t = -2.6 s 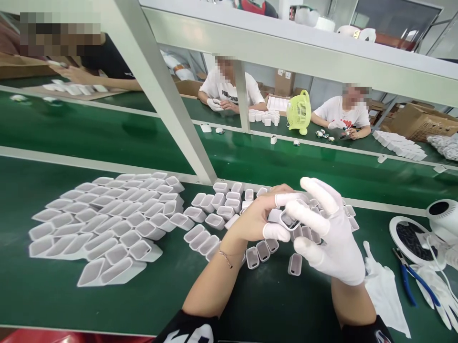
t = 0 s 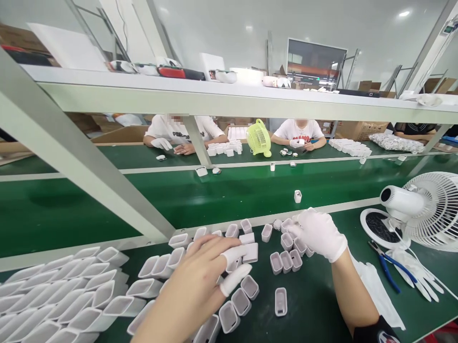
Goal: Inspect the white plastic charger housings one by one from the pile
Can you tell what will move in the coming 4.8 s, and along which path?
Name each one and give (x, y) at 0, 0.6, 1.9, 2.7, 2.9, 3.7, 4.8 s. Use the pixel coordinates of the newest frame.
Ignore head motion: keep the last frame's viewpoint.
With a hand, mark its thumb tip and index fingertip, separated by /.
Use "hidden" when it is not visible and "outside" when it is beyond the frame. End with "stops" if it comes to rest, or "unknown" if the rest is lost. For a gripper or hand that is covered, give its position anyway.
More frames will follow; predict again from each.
left hand: (247, 263)/(252, 255) (277, 246)/(280, 251) (258, 238)/(261, 250) (303, 271)/(305, 289) (282, 252)/(289, 255) (278, 250)/(283, 249) (296, 278)/(306, 283)
right hand: (288, 225)/(297, 232) (275, 238)/(280, 243) (277, 232)/(278, 237) (283, 221)/(280, 237) (284, 227)/(280, 218) (281, 242)/(289, 262) (283, 240)/(260, 248)

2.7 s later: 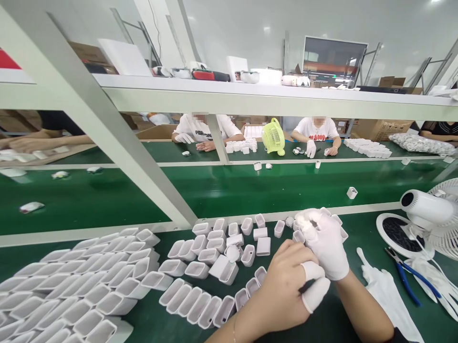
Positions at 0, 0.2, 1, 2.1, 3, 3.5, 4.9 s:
left hand: (318, 268)/(320, 285) (298, 247)/(305, 251) (294, 245)/(299, 244) (311, 273)/(321, 279) (155, 256)/(159, 247) (255, 223)/(262, 211) (285, 258)/(298, 238)
right hand: (299, 218)/(295, 232) (300, 223)/(296, 215) (297, 236)/(303, 257) (300, 235)/(277, 241) (301, 206)/(298, 204) (286, 218)/(289, 213) (305, 273)/(301, 248)

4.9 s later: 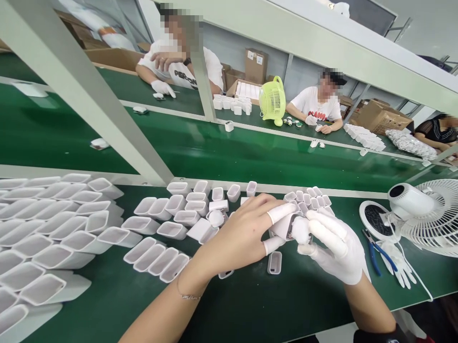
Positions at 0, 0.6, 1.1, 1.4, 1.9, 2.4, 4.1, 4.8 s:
white charger housing: (284, 226) (287, 227) (297, 233) (295, 229) (280, 214) (282, 208) (383, 178) (383, 178)
left hand: (278, 230)/(296, 212) (279, 229)/(295, 215) (299, 244)/(306, 223) (292, 236)/(306, 218) (280, 220)/(292, 197) (195, 201)/(194, 156) (167, 205)/(183, 178) (176, 248)/(193, 254)
right hand: (299, 247)/(304, 223) (301, 245)/(303, 233) (298, 238)/(292, 199) (291, 224)/(289, 204) (285, 213)/(284, 194) (293, 202)/(275, 193) (226, 216)/(209, 202) unknown

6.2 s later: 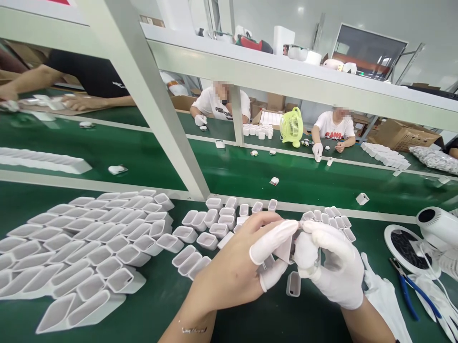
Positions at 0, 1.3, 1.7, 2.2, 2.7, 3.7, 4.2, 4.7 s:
white charger housing: (283, 247) (296, 237) (300, 238) (289, 235) (283, 226) (274, 199) (272, 191) (347, 201)
charger circuit board module: (304, 251) (305, 232) hidden hidden hidden hidden hidden hidden
charger circuit board module: hidden hidden hidden hidden hidden (329, 205) (332, 243) (336, 286)
left hand: (278, 251)/(306, 225) (293, 243)/(312, 219) (292, 244)/(316, 226) (290, 244)/(306, 213) (282, 245)/(285, 201) unknown
right hand: (298, 265)/(316, 238) (300, 235)/(295, 212) (290, 250)/(291, 211) (308, 229)/(294, 206) (313, 190)/(315, 186) (331, 207)/(331, 196) unknown

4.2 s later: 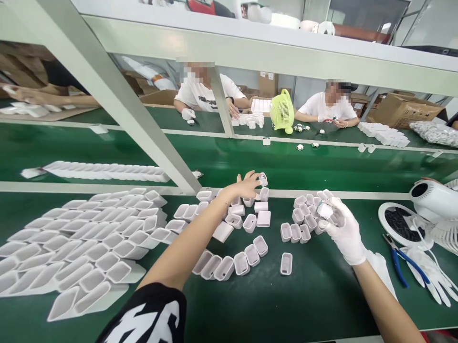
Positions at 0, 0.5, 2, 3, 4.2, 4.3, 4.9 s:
white charger housing: (263, 179) (337, 182) stops
white charger housing: hidden (276, 214) (298, 260) (294, 262) (274, 173) (274, 170) (288, 178)
charger circuit board module: (322, 224) (327, 263) (309, 269) hidden hidden hidden hidden
charger circuit board module: hidden hidden hidden hidden (287, 175) (297, 183) (307, 221)
left hand: (251, 196)/(263, 189) (272, 222)/(278, 204) (291, 271)/(306, 249) (291, 269)/(304, 255) unknown

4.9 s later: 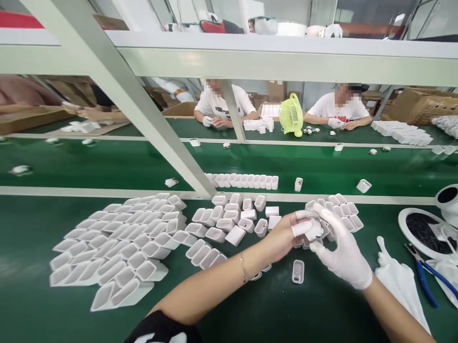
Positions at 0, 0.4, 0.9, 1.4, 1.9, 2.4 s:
white charger housing: hidden hidden (270, 206) (288, 245) (299, 255) (306, 290)
charger circuit board module: (318, 229) (331, 233) (315, 228) (308, 246) (308, 258) (312, 290)
left hand: (318, 223)/(323, 218) (268, 205)/(274, 195) (268, 214)/(273, 202) (297, 252)/(309, 222) (303, 263)/(313, 233) (312, 312)/(319, 270)
right hand: (309, 242)/(311, 211) (329, 242)/(331, 221) (317, 235)/(316, 217) (310, 259)/(314, 235) (308, 276)/(311, 238) (314, 298)/(294, 248)

